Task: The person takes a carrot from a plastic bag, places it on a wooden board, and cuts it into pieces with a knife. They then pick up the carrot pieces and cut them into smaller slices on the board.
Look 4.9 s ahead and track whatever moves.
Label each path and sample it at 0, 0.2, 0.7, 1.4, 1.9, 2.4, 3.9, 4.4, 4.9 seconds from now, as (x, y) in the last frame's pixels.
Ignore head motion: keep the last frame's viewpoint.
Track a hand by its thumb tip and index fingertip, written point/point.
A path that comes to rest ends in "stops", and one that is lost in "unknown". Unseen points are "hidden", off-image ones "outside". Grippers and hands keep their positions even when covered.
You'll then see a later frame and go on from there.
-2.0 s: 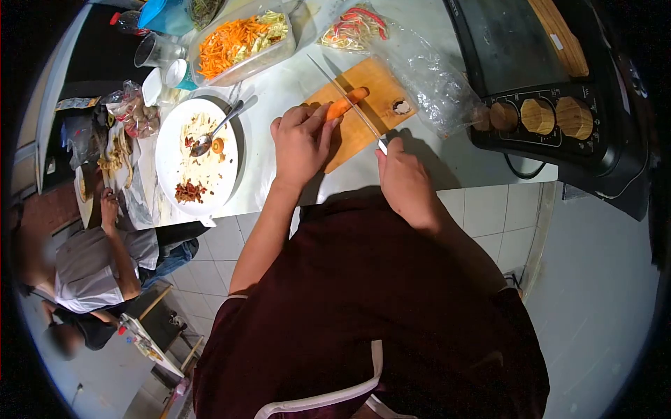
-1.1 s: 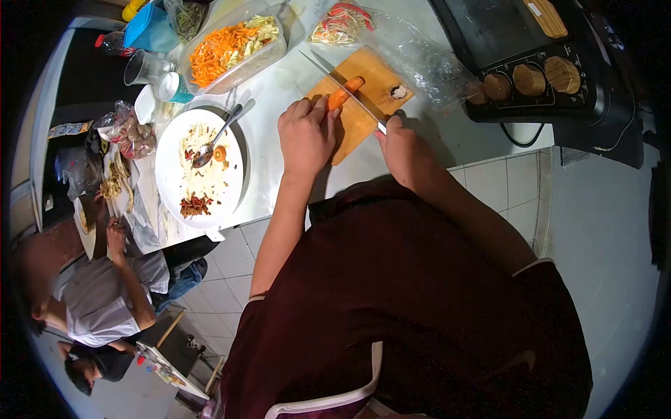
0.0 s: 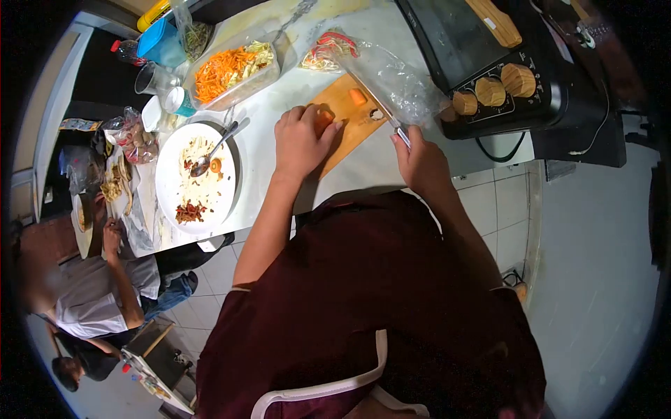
kitchen knife with white handle: (380, 106) (384, 101) (383, 106) (366, 116) (381, 119) (372, 121) (380, 119) (381, 121) (369, 131)
short carrot chunk: (358, 96) (356, 98) (335, 100) (314, 103) (362, 111) (356, 112) (306, 98) stops
small carrot tip: hidden hidden hidden hidden hidden hidden hidden (357, 112) (345, 121)
left hand: (336, 124)/(318, 107) (359, 109)/(346, 89) (341, 108)/(330, 91) (320, 115)/(298, 87) (357, 121)/(355, 110) (354, 121)/(350, 111) (302, 110)/(297, 96) stops
right hand: (393, 138)/(407, 139) (403, 137)/(414, 140) (401, 140)/(411, 142) (388, 144)/(400, 144) (403, 150)/(406, 153) (394, 155)/(405, 158) (396, 147)/(408, 151) (397, 151)/(408, 153) (387, 154)/(397, 154)

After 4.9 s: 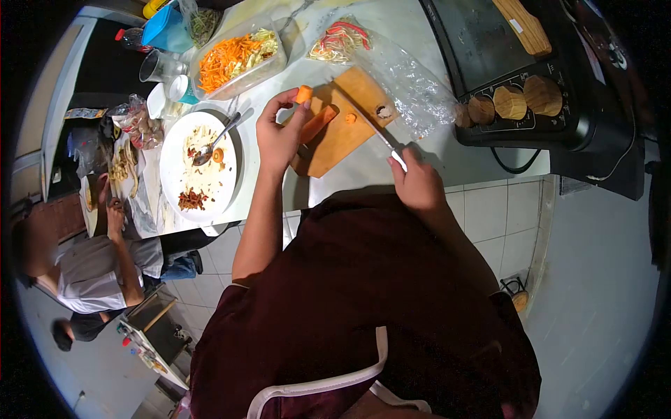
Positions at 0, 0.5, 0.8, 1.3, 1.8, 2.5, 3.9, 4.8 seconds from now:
kitchen knife with white handle: (375, 130) (364, 128) (373, 124) (387, 116) (386, 116) (377, 120) (390, 129) (372, 114)
long carrot section: (317, 125) (317, 125) (312, 125) (305, 125) (295, 134) (280, 140) hidden hidden
short carrot chunk: (304, 95) (301, 98) (347, 93) (339, 104) stops
small carrot tip: (350, 118) (334, 128) (334, 128) (334, 128) (334, 128) (334, 128) (334, 128) hidden
left hand: (307, 102)/(300, 90) (306, 105)/(297, 93) (343, 103)/(340, 89) (316, 128)/(298, 112) (308, 143)/(292, 130) (297, 148)/(281, 140) (316, 119)/(313, 107) (326, 139)/(318, 120)

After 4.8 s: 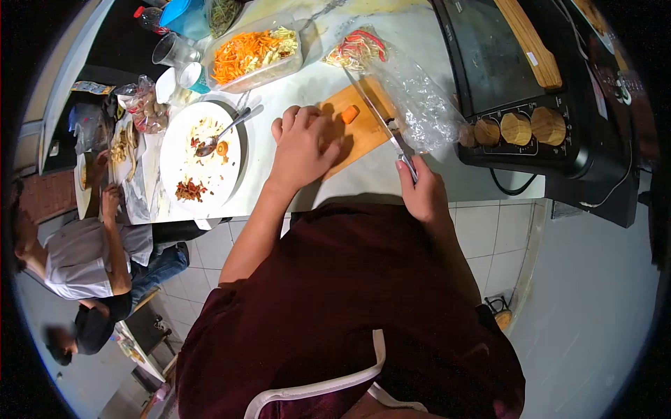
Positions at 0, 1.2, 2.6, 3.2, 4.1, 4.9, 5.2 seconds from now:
kitchen knife with white handle: (383, 125) (365, 126) (364, 122) (361, 119) (368, 124) (359, 118) (361, 122)
short carrot chunk: (349, 114) (351, 108) (356, 102) stops
left hand: (336, 145)/(330, 125) (343, 116)/(339, 112) stops
right hand: (401, 160)/(407, 165) (387, 162)/(396, 162) (384, 157)/(398, 160) (382, 154)/(396, 156) (386, 157)/(398, 160) (380, 148)/(390, 154) (379, 149)/(390, 154)

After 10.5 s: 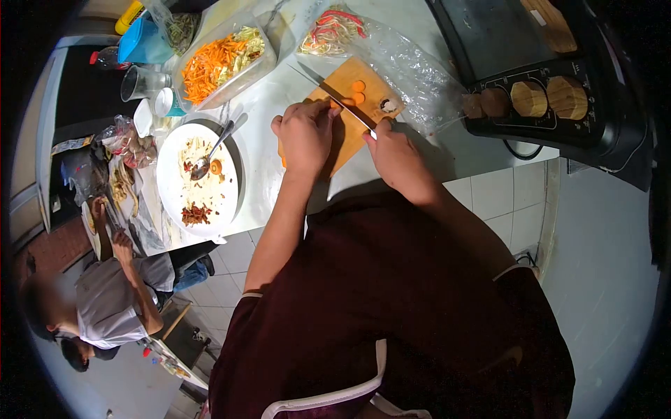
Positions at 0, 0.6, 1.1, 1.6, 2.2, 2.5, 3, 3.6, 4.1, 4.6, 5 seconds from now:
left hand: (333, 108)/(328, 105) (334, 110)/(326, 106) (333, 109)/(324, 106) (325, 84)/(319, 97) (331, 88)/(320, 97) (336, 109)/(321, 100) (335, 114)/(322, 105) (336, 113)/(324, 107) (323, 85)/(316, 99) (328, 87)/(315, 97) (330, 90)/(316, 98)

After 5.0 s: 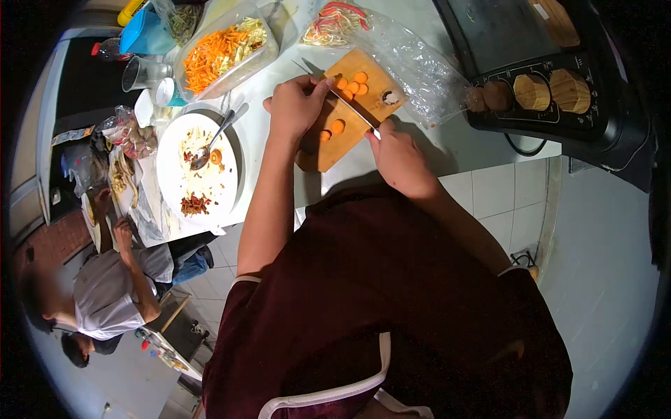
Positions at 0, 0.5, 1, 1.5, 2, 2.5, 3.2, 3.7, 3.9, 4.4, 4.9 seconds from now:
kitchen knife with white handle: (347, 102) (361, 93) (371, 95) (366, 103) (365, 100) (366, 101) (351, 108) (350, 108) (349, 108) (357, 113) (375, 103)
short carrot chunk: (338, 127) (339, 125) (339, 115) (336, 99) (328, 98) (334, 98) (332, 101) (333, 100) (333, 100) hidden hidden
left hand: (332, 80)/(317, 88) (336, 130)/(325, 115) (338, 125)/(331, 111) (333, 103)/(328, 97) (323, 100)/(321, 89) (329, 103)/(326, 87) (330, 100)/(322, 98) (328, 100)/(323, 99) (327, 100)/(324, 99) (319, 105)/(315, 103) (334, 98)/(331, 90)
right hand: (368, 132)/(384, 133) (380, 127)/(397, 130) (391, 132)/(406, 137) (387, 135)/(400, 140) (385, 129)/(400, 134) (386, 132)/(400, 137) (375, 140)/(390, 140) (373, 143)/(390, 143) (373, 141)/(390, 141) (381, 145)/(397, 146) (394, 137)/(408, 142)

